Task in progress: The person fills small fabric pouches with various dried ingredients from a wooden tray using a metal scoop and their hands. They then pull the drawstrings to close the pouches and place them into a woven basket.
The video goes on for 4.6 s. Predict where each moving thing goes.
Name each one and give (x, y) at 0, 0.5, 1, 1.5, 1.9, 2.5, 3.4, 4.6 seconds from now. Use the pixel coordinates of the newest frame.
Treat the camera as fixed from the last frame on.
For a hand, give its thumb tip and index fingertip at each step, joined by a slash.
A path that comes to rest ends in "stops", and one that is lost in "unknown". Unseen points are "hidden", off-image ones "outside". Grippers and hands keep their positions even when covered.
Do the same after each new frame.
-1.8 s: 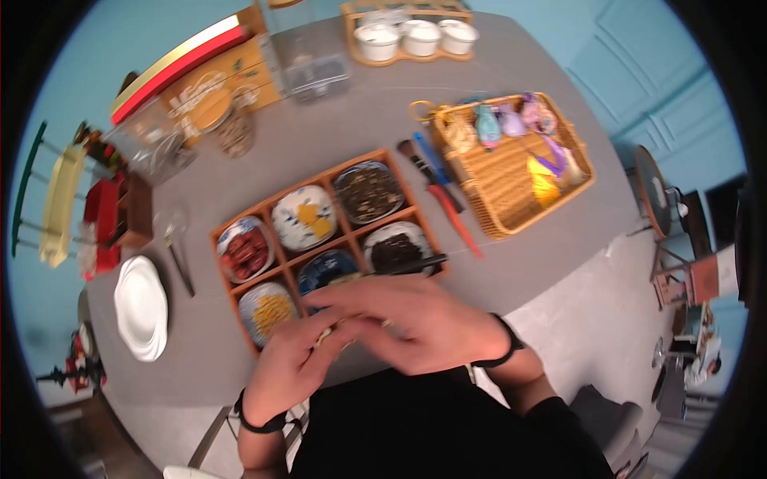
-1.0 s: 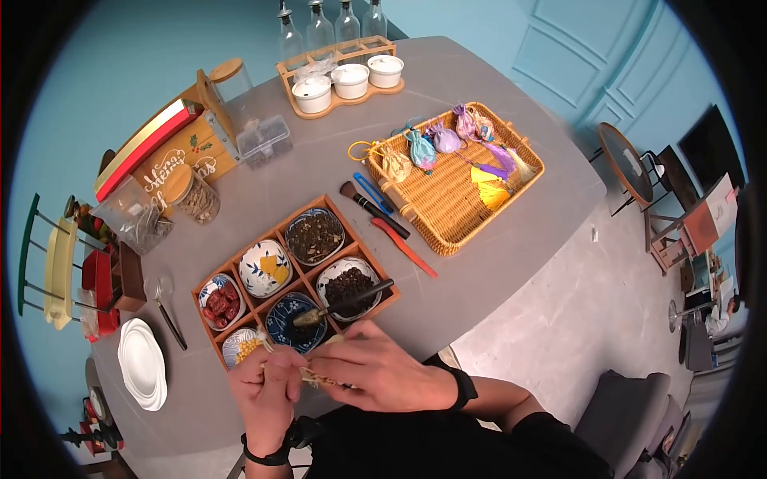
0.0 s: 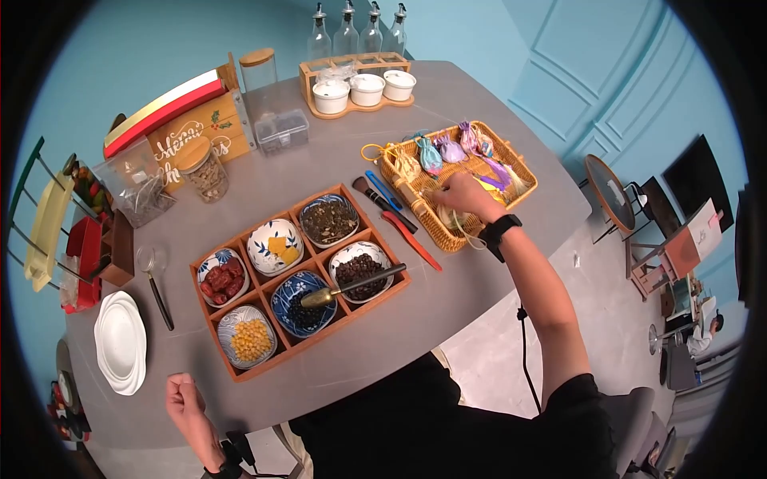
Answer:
tan drawstring pouch with green embroidery: (451, 213) (451, 209) (451, 209) (451, 209) (451, 209) (451, 209) (184, 280) (134, 315)
left hand: (182, 374)/(191, 384) (174, 355)/(175, 348) (171, 279)/(171, 281) (176, 289)/(177, 293) (178, 295)/(181, 299) (179, 288)/(180, 295) (188, 325)/(172, 286) (143, 327)/(138, 302)
right hand: (436, 195)/(448, 196) (491, 207)/(487, 189) (504, 205)/(522, 144) (566, 105)/(595, 45) (575, 179)/(607, 108) (451, 199)/(458, 188) (203, 278)/(204, 254) (140, 298)/(138, 297)

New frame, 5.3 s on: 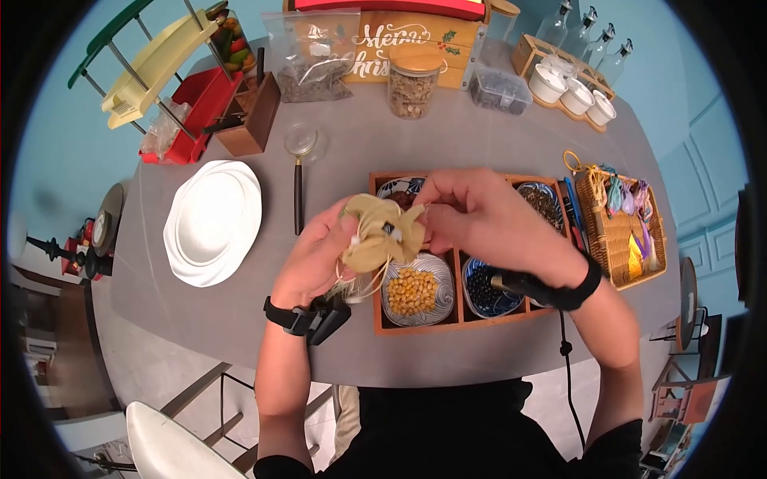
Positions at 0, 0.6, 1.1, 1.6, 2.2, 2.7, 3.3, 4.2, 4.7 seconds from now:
tan drawstring pouch with green embroidery: (379, 232) (364, 208) (357, 198) (351, 215) (334, 187) (346, 197) (347, 194) (358, 192) (343, 192)
left hand: (354, 214)/(383, 211) (338, 194)/(370, 187) (317, 175)/(357, 186) (325, 185)/(352, 192) (287, 172)/(316, 172) (317, 181)/(347, 179) (314, 180)/(346, 184) (321, 180)/(350, 175) (313, 178)/(336, 172)
right hand: (418, 231)/(412, 234) (394, 210)/(392, 198) (392, 206)/(395, 193) (376, 232)/(380, 216) (422, 194)/(422, 182) (378, 198)/(372, 181) (385, 196)/(386, 185) (392, 199)/(380, 189) (399, 201)/(385, 186)

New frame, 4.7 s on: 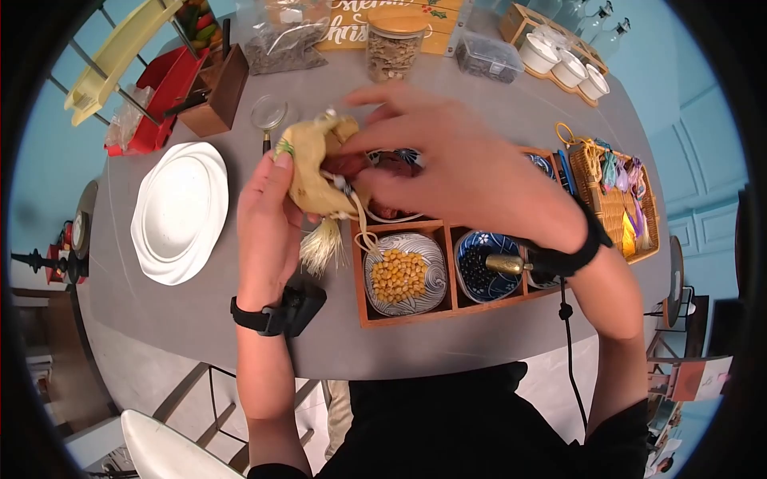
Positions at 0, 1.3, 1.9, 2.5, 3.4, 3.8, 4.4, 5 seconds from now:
tan drawstring pouch with green embroidery: (316, 168) (568, 125) (698, 314) (651, 231) (607, 239) stops
cream pouch with red and blue pattern: (639, 183) (639, 183) (639, 183) (639, 183) (639, 183) (638, 186) (680, 206) (560, 343)
left hand: (280, 154)/(307, 145) (282, 185)/(304, 163) (283, 166)/(295, 160) (268, 158)/(281, 155) (271, 163)/(288, 163) (281, 161)/(293, 159) (249, 163)/(263, 161) (552, 383)/(581, 308)
right hand: (382, 177)/(365, 159) (589, 143)/(571, 140) (712, 315)/(709, 309) (661, 227)/(655, 223) (620, 233)/(615, 224) (648, 183)/(647, 180) (683, 212)/(679, 206) (575, 359)/(588, 336)

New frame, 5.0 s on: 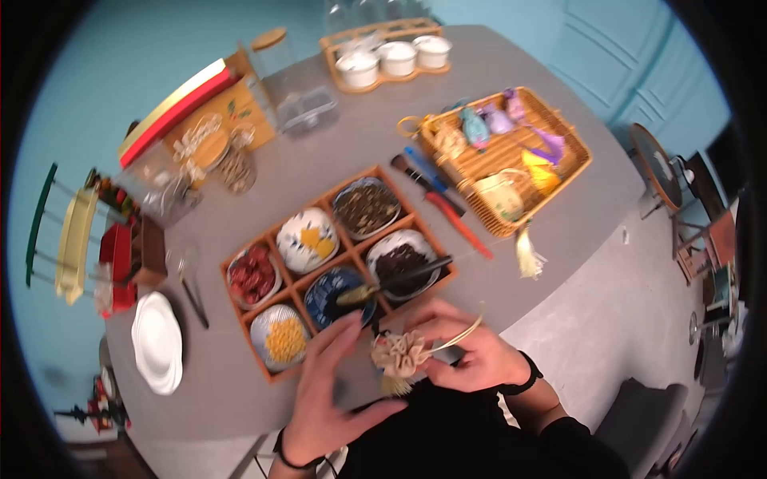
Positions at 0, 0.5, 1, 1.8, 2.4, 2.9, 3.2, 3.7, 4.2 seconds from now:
cream pouch with red and blue pattern: (400, 354) (414, 373) (429, 367) (436, 320) (426, 356) (419, 362) (414, 362) (408, 359) (397, 348)
left hand: (401, 397)/(359, 325) (410, 383)/(407, 356) (424, 375)/(413, 357) (418, 357)/(431, 340) (402, 373)/(421, 365) (389, 389)/(404, 374) (400, 398)/(410, 383) (381, 388)/(388, 378) (387, 391)/(382, 365)
right hand: (422, 366)/(404, 343) (460, 326)/(454, 307) (447, 361)/(442, 354) (455, 340)/(454, 338) (453, 362)/(442, 356) (462, 365)/(465, 356) (449, 386)/(440, 374) (462, 374)/(456, 362) (444, 376)/(434, 362)

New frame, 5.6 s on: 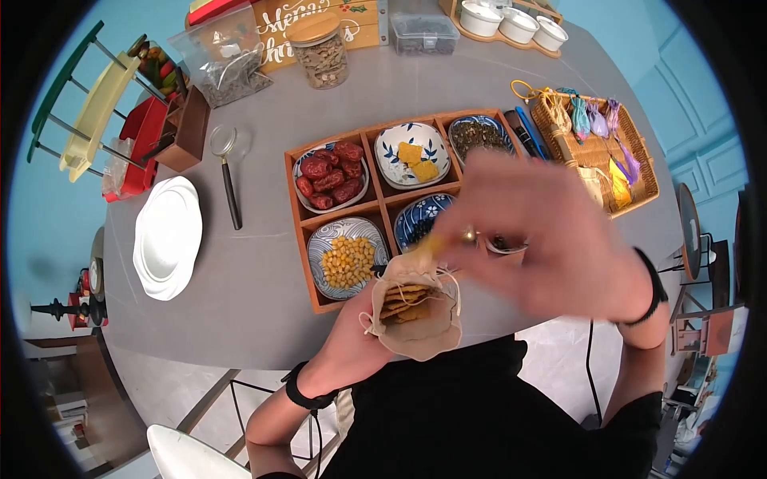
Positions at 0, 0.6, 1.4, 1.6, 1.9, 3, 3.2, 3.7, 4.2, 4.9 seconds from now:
cream pouch with red and blue pattern: (415, 311) (414, 314) (401, 312) (405, 309) (411, 308) (405, 305) (406, 301) (413, 293) (416, 285) (425, 284)
yellow dried slice: (429, 245) (388, 167) hidden hidden hidden hidden hidden hidden hidden hidden
left hand: (432, 324)/(424, 277) (418, 328)/(412, 280) (412, 322)/(409, 283) (408, 324)/(413, 286) (407, 326)/(411, 280) (418, 315)/(422, 282) (404, 311)/(419, 287) (404, 307)/(414, 290) (409, 301)/(410, 265) (387, 305)/(410, 295)
right hand: (458, 255)/(453, 244) (435, 264)/(416, 249) (427, 326)/(425, 310) (430, 319)/(420, 294) (448, 307)/(436, 286) (435, 322)/(435, 304) (432, 306)/(431, 278) (441, 289)/(427, 267) (438, 287)/(431, 269) (454, 281)/(434, 262)

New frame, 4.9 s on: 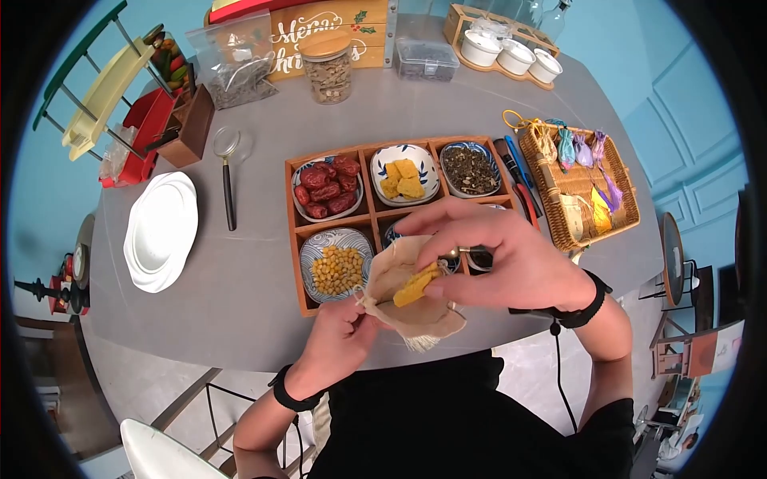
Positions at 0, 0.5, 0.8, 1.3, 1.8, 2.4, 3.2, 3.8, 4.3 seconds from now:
cream pouch with red and blue pattern: (410, 293) (397, 274) (403, 260) (548, 260) (661, 230) (582, 215) stops
pinkish purple drawstring pouch: (598, 146) (598, 146) (598, 146) (598, 146) (598, 146) (598, 146) (598, 146) (611, 150) (594, 302)
yellow dried slices: (416, 285) (407, 161) (403, 175) stops
left hand: (373, 312)/(395, 303) (374, 313)/(392, 304) (385, 300)/(399, 288) (450, 313)/(463, 295) (327, 273)/(335, 258) (293, 256)/(296, 242) (315, 258)/(315, 246) (384, 298)/(396, 276) (489, 359)/(506, 306)
right hand: (440, 286)/(422, 269) (420, 164)/(422, 153) (476, 254)/(443, 188) (567, 243)/(565, 232) (677, 216)/(674, 212) (583, 199)/(582, 200) (593, 176)/(590, 172) (615, 134)/(612, 142) (578, 327)/(592, 290)

